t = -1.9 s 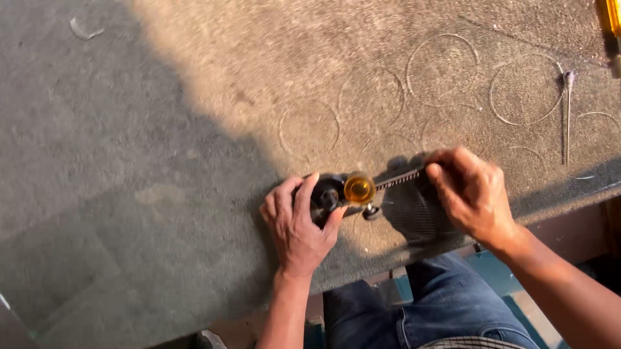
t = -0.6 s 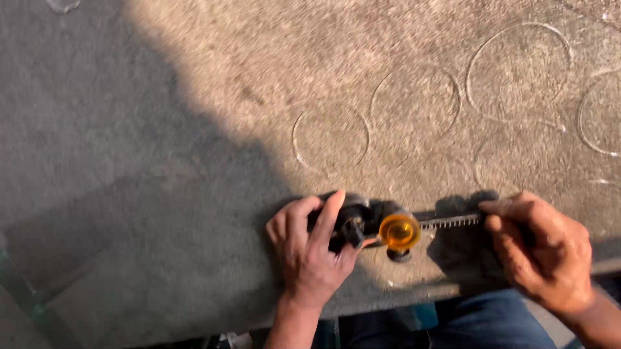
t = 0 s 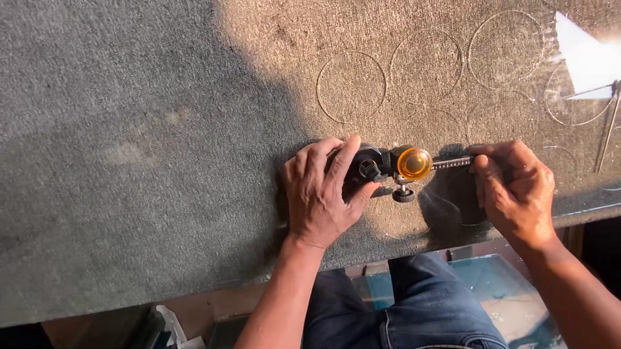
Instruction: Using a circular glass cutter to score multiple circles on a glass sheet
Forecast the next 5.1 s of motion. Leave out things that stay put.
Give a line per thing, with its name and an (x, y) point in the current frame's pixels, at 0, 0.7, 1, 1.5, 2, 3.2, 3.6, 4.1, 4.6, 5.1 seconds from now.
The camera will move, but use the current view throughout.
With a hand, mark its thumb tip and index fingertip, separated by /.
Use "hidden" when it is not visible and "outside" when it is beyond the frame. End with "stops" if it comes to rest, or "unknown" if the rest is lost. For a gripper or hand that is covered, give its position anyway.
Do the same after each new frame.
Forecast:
black circle glass cutter with orange knob: (412, 166) (370, 132) (387, 135) (406, 165) (384, 174) (404, 175) stops
thin swab stick with purple tip: (608, 131) (608, 131) (608, 131) (608, 131) (608, 131) (608, 131) outside (506, 178) (407, 214) (376, 220)
left hand: (380, 183)/(357, 137) (376, 184)/(354, 143) (376, 184)/(355, 148) (379, 184)/(355, 145) (377, 185)/(355, 146) (288, 202)/(238, 171) (247, 195)/(197, 181) (241, 195)/(190, 180) (187, 194)/(132, 184) (184, 189)/(128, 182)
right hand: (479, 156)/(473, 155) (363, 46)/(352, 43) (418, 55)/(412, 50) (473, 168)/(470, 169) (376, 189)/(383, 162) (466, 139)/(480, 149) (576, 155)/(577, 156) (558, 198)/(545, 215) (425, 228)/(423, 225) (392, 239)/(388, 236)

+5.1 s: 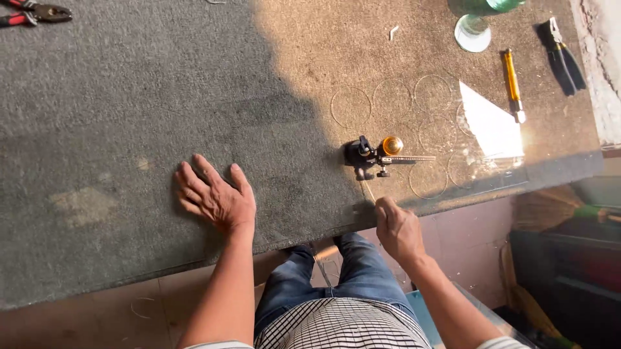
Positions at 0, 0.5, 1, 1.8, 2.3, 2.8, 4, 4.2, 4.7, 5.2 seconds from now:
thin swab stick with purple tip: (370, 192) (351, 186) (351, 185) (412, 142) (527, 137) (517, 76) (524, 72) stops
left hand: (234, 167)/(196, 158) (233, 166)/(195, 156) (236, 167)/(197, 157) (235, 168)/(199, 157) (242, 161)/(208, 155) (260, 151)/(218, 153) (255, 158)/(216, 158) stops
right hand: (380, 211)/(376, 211) (363, 207)/(361, 208) (363, 207)/(358, 207) (429, 145)/(430, 144) (516, 160)/(513, 165) (493, 100)/(489, 102) (485, 72)/(481, 46) (482, 57)/(476, 31) (521, 72)/(510, 47) (503, 161)/(502, 134)

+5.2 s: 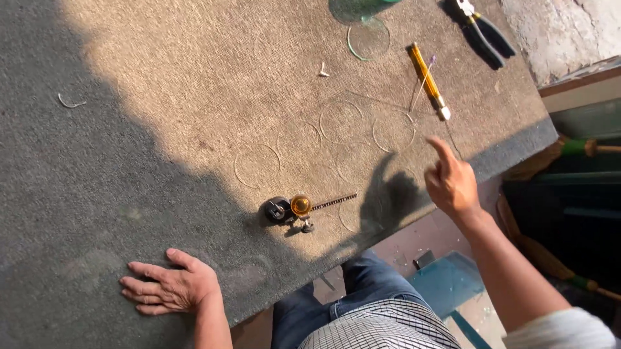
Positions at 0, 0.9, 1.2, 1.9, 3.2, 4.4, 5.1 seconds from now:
black circle glass cutter with orange knob: (301, 208) (301, 208) (301, 208) (307, 206) (307, 205) (327, 204) (277, 229)
right hand: (437, 169)/(429, 141) (371, 234)/(369, 207) (336, 260)/(330, 231) (337, 193)/(337, 187) (323, 166)/(321, 159) (346, 206)/(353, 212) (298, 255)/(299, 257)

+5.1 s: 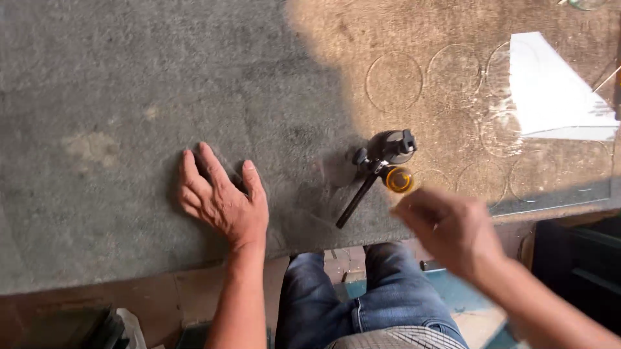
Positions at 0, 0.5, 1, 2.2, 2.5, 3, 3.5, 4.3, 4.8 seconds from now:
black circle glass cutter with orange knob: (384, 173) (374, 186) (376, 143) (426, 151) (414, 150) (399, 154) (382, 159) (393, 160) (392, 144)
thin swab stick with purple tip: (607, 79) (607, 79) (607, 79) (607, 79) (607, 79) (607, 79) (607, 79) outside (561, 6)
left hand: (247, 161)/(202, 145) (235, 161)/(187, 148) (232, 162)/(185, 148) (239, 162)/(189, 146) (228, 162)/(177, 144) (535, 298)/(536, 264) (385, 168)/(376, 135) (381, 169)/(384, 133) (405, 166)/(389, 154)
right hand: (402, 211)/(402, 214) (361, 195)/(318, 161) (350, 132)/(340, 75) (436, 154)/(471, 112) (440, 155)/(451, 113) (463, 146)/(471, 113) (371, 154)/(376, 142) (579, 72)/(567, 83) (553, 29)/(560, 42)

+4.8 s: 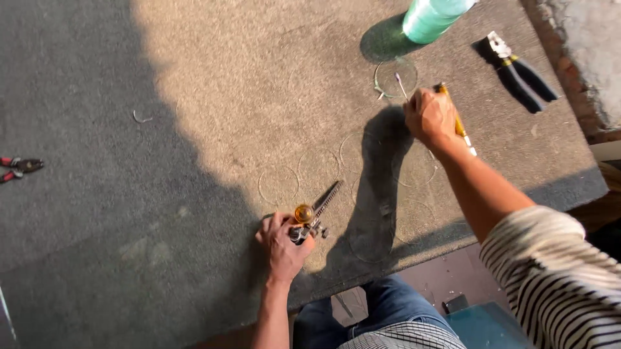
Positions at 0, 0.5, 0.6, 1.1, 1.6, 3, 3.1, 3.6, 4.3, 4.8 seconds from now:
black circle glass cutter with orange knob: (307, 219) (218, 258) (208, 260) (217, 253) (212, 259) (306, 283) (309, 287) (309, 289) (303, 286) (306, 282)
yellow pen-style glass cutter: (458, 122) (451, 103) (452, 103) (315, 245) (300, 256) (460, 175) (460, 175) (460, 175) hidden hidden
left hand: (311, 237)/(301, 228) (232, 270)/(227, 265) (224, 269)/(218, 264) (230, 266)/(230, 260) (223, 268)/(224, 261) (305, 302)/(296, 292) (307, 308)/(299, 294) (289, 296)/(297, 273) (294, 288)/(280, 262) (299, 285)/(281, 264)
right hand: (407, 102)/(419, 108) (458, 114)/(471, 115) (452, 114)/(464, 114) (338, 252)/(345, 255) (329, 260)/(333, 260) (347, 249)/(344, 236) (342, 258)/(345, 260) (352, 270)/(350, 274) (345, 287)/(347, 282) (346, 272)/(348, 267)

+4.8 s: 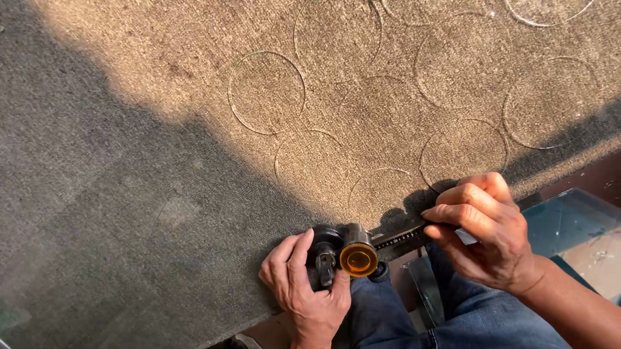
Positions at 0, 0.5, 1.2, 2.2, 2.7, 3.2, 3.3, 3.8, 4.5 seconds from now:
black circle glass cutter with orange knob: (358, 256) (365, 252) (360, 248) (360, 246) (356, 248) (358, 246) (358, 246) (361, 244) (362, 239)
left hand: (347, 263)/(308, 233) (348, 265)/(312, 229) (349, 271)/(307, 235) (347, 276)/(303, 233) (345, 270)/(309, 233) (344, 267)/(308, 232) stops
right hand: (429, 230)/(428, 217) (422, 221)/(427, 206) (414, 226)/(420, 206) (409, 220)/(417, 202) (406, 221)/(416, 203) (406, 222)/(415, 204) (406, 219)/(416, 204) (411, 212)/(417, 204) (411, 207)/(418, 202)

